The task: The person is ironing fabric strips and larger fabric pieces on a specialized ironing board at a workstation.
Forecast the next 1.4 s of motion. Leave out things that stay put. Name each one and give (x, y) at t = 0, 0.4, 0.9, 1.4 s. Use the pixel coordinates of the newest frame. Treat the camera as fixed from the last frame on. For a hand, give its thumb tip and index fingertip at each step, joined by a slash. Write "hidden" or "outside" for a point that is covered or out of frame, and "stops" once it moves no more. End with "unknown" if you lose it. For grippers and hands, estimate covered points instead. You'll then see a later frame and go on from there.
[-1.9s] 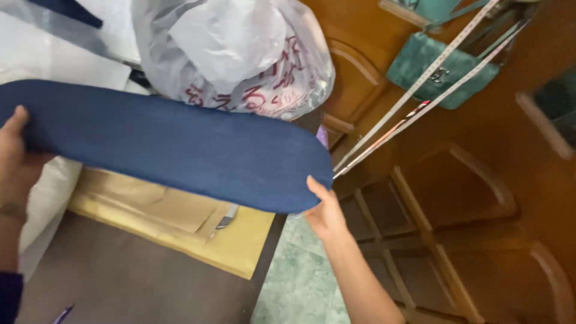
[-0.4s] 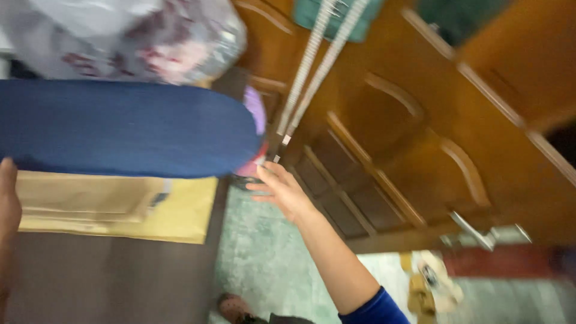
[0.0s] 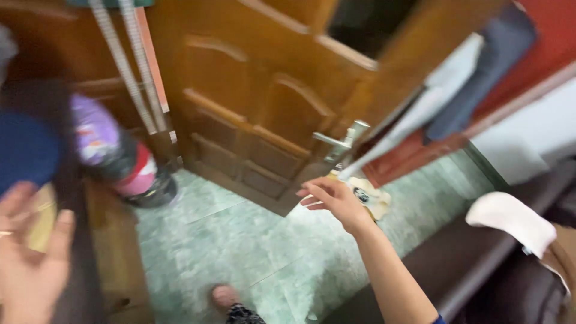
left hand: (101, 211)/(72, 185) (406, 172)/(410, 166) (516, 80)/(509, 77) (494, 32)/(486, 33)
right hand: (308, 185)/(301, 191) (464, 186)/(449, 190) (517, 136)/(504, 136) (500, 92)/(484, 94)

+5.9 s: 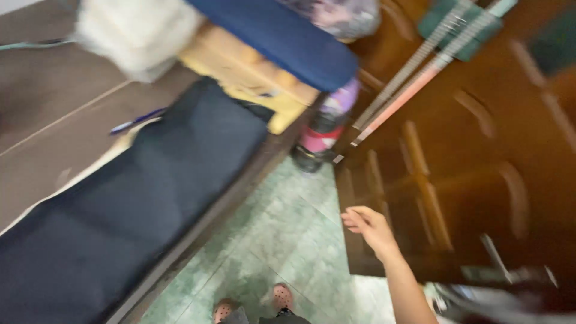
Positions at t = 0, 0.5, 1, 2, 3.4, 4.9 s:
wooden panelled door: (477, 162) (477, 162) (506, 166) (454, 147) (424, 35) (332, 91)
right hand: (350, 212)/(347, 212) outside (566, 234)/(560, 215) (443, 272)/(433, 253) (367, 222)/(360, 214) (286, 190)/(298, 173)

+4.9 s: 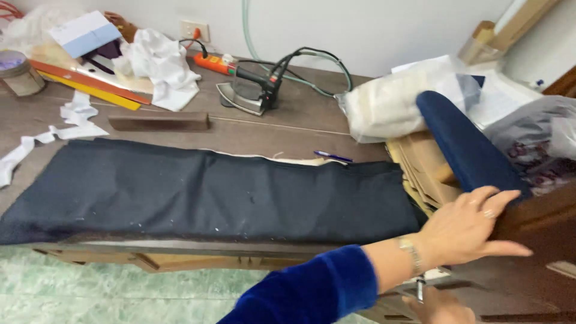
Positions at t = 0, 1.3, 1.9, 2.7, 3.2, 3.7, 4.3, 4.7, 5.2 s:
dark navy layered fabric: (216, 195) (216, 195) (216, 195) (216, 195) (190, 199) (180, 194) (169, 188) (163, 168) (170, 161)
cream pressing cloth: (292, 161) (292, 161) (292, 161) (292, 161) (287, 164) (275, 159) (261, 154) (224, 145) (222, 138)
wooden panelled door: (522, 261) hidden hidden hidden (325, 168) stops
blue pen: (333, 157) (135, 145) (30, 104) hidden hidden (25, 82) stops
dark wooden clapper block: (159, 121) (159, 121) (139, 120) (134, 82) stops
single white fabric strip: (59, 132) (59, 132) (59, 132) (39, 105) (54, 81) (26, 75) (59, 74) (80, 74) (80, 74)
left hand: (524, 255)/(516, 189) (122, 142)/(120, 124) (2, 106)/(12, 97) (50, 80)/(56, 79) (95, 134)/(99, 119) (4, 77)/outside (87, 161)/(88, 157) unknown
right hand: (404, 297)/(425, 296) (124, 129)/(122, 129) (153, 123)/(155, 109) (171, 109)/(174, 109) (322, 208)/(347, 222) unknown

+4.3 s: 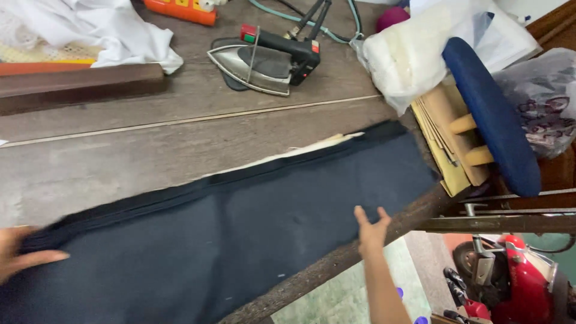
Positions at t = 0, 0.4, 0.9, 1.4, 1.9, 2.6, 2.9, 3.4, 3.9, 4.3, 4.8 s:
dark navy layered fabric: (225, 238) (209, 222) (224, 219) (231, 219) (246, 229) (255, 252) (208, 262) (222, 291) (177, 302) (192, 259) (210, 152)
cream pressing cloth: (301, 151) (247, 144) (255, 136) (255, 138) (250, 154) (242, 178) (241, 182) (213, 212) (201, 220) (192, 199) (156, 102)
right hand: (358, 208)/(379, 209) (330, 179)/(337, 167) (303, 155)/(301, 121) (296, 160)/(292, 134) (317, 168)/(317, 160) (332, 189)/(325, 176) (335, 191)/(318, 178) (360, 210)/(333, 182) (346, 210)/(334, 194) (347, 189)/(329, 179) (376, 112)/(356, 96)

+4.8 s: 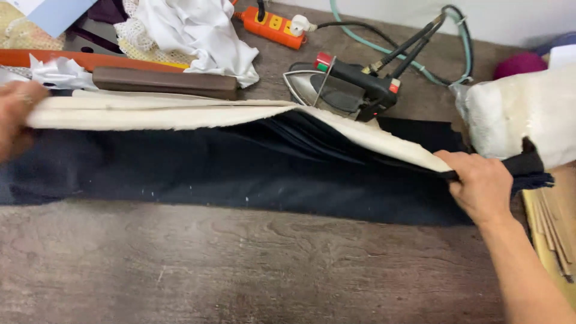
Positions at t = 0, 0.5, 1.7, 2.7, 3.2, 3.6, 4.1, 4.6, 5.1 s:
dark navy layered fabric: (252, 171) (450, 252) (447, 260) (447, 260) outside (16, 230) (96, 194) (27, 235) (10, 220)
cream pressing cloth: (225, 112) (226, 222) (221, 228) stops
left hand: (28, 141)/(47, 105) outside/(59, 303) (147, 221)/(135, 197) (123, 216)/(114, 190) (10, 188)/outside outside (33, 216)/outside outside (16, 155)/outside
right hand: (459, 181)/(436, 154) outside/(403, 315) (363, 228)/(372, 208) (353, 200)/(362, 177) (256, 192)/(266, 169) (191, 186)/(209, 164) (186, 185)/(203, 163) (183, 185)/(201, 163) (191, 184)/(206, 164)

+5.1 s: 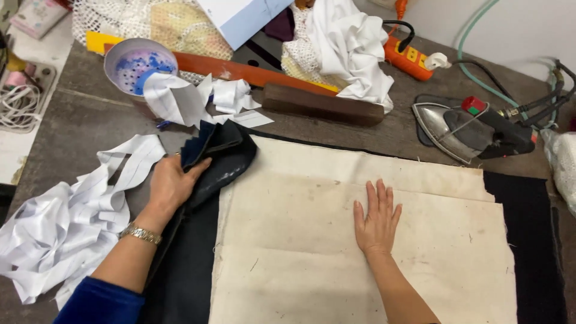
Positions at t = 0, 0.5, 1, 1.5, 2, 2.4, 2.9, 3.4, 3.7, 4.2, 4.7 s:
dark navy layered fabric: (196, 221) (206, 206) (186, 245) (187, 255) (191, 269) (178, 232) (189, 226) (186, 217) (186, 225) (194, 218) (181, 190)
left hand: (208, 158)/(189, 175) (202, 155)/(173, 158) (207, 203)/(179, 197) (211, 168)/(189, 180) (192, 223)/(180, 217) (263, 250)/(267, 222) (164, 176)/(156, 174) (173, 174)/(161, 169) (178, 177)/(166, 175) (192, 148)/(174, 144) (237, 200)/(237, 199)
right hand: (358, 201)/(369, 183) (334, 209)/(345, 184) (296, 209)/(304, 182) (232, 233)/(229, 205) (232, 248)/(225, 221) (277, 222)/(275, 197) (275, 224)/(275, 198) (223, 168)/(221, 170) (198, 157)/(198, 166) (208, 153)/(203, 168) (221, 159)/(234, 153)

